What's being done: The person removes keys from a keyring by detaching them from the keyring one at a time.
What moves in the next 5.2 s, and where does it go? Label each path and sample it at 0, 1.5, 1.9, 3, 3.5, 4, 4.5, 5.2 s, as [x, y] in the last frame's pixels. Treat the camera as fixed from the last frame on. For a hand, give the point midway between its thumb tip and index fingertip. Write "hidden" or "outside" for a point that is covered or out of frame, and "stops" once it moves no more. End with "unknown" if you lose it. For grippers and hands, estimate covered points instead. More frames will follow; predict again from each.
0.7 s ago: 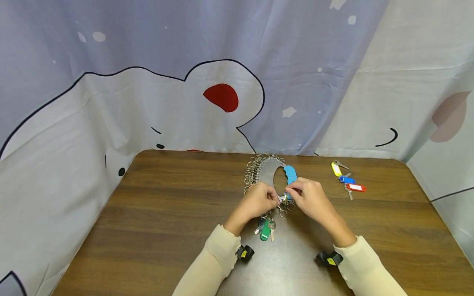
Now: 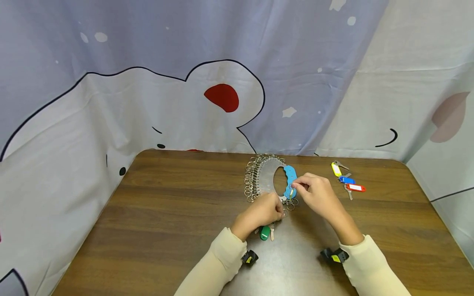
key with yellow tag: [292, 192] [323, 184] [347, 186] [369, 195] [365, 196] [361, 196] [357, 197] [357, 197]
left hand: [278, 216] [271, 193] [268, 202] [253, 206] [250, 207] [251, 203] [255, 200] [257, 196]
right hand: [289, 184] [322, 175] [348, 178] [357, 189] [344, 193] [315, 188] [280, 198] [273, 217]

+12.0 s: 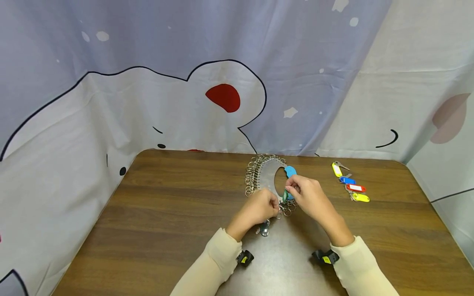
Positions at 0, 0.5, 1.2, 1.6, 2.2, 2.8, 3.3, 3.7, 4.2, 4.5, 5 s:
key with green tag: [285, 197] [303, 188] [346, 185] [361, 190] [367, 202] [361, 204] [356, 206] stops
left hand: [274, 211] [276, 215] [296, 218] [299, 223] [309, 229] [276, 215] [257, 212] [250, 210] [248, 207] [246, 204] [248, 203]
right hand: [283, 187] [303, 177] [344, 175] [363, 182] [358, 198] [341, 202] [312, 203] [280, 208] [262, 213] [258, 214] [265, 213]

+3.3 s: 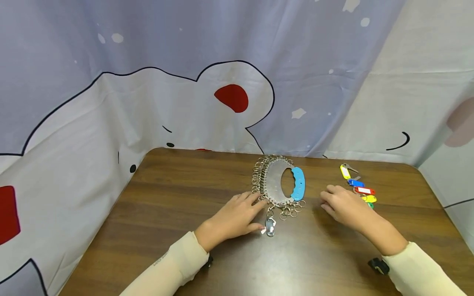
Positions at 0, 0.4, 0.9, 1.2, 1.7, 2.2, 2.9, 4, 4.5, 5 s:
key with black tag: [269, 227] [269, 227] [269, 227] [269, 227] [272, 229] [271, 223] [277, 211] [281, 210] stops
left hand: [263, 212] [256, 209] [254, 206] [252, 203] [255, 202] [262, 202] [267, 201] [269, 193] stops
right hand: [319, 205] [287, 209] [268, 213] [264, 214] [271, 213] [270, 208] [270, 198] [273, 196] stops

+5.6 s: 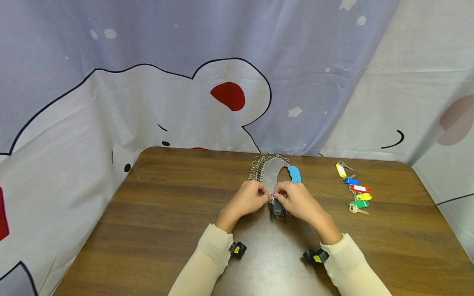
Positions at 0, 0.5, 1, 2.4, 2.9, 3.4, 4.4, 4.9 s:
key with black tag: [277, 208] [276, 208] [276, 208] [277, 208] [277, 208] [277, 207] [280, 199] [288, 194]
left hand: [264, 195] [267, 197] [267, 199] [268, 198] [267, 198] [267, 199] [265, 203] [265, 214]
right hand: [271, 195] [269, 195] [270, 195] [270, 193] [270, 193] [270, 193] [276, 189] [284, 183]

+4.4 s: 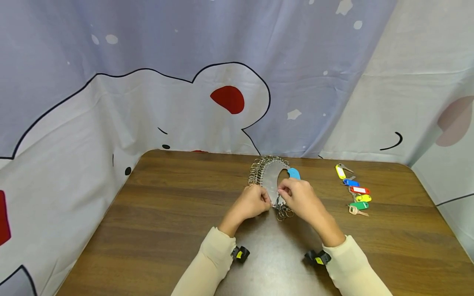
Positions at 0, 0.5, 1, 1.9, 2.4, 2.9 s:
key with black tag: [280, 201] [288, 195] [290, 193] [316, 189] [343, 199] [373, 215]
left hand: [265, 204] [265, 216] [265, 217] [267, 193] [265, 196] [264, 206]
right hand: [276, 190] [284, 185] [287, 185] [315, 181] [342, 191] [369, 208]

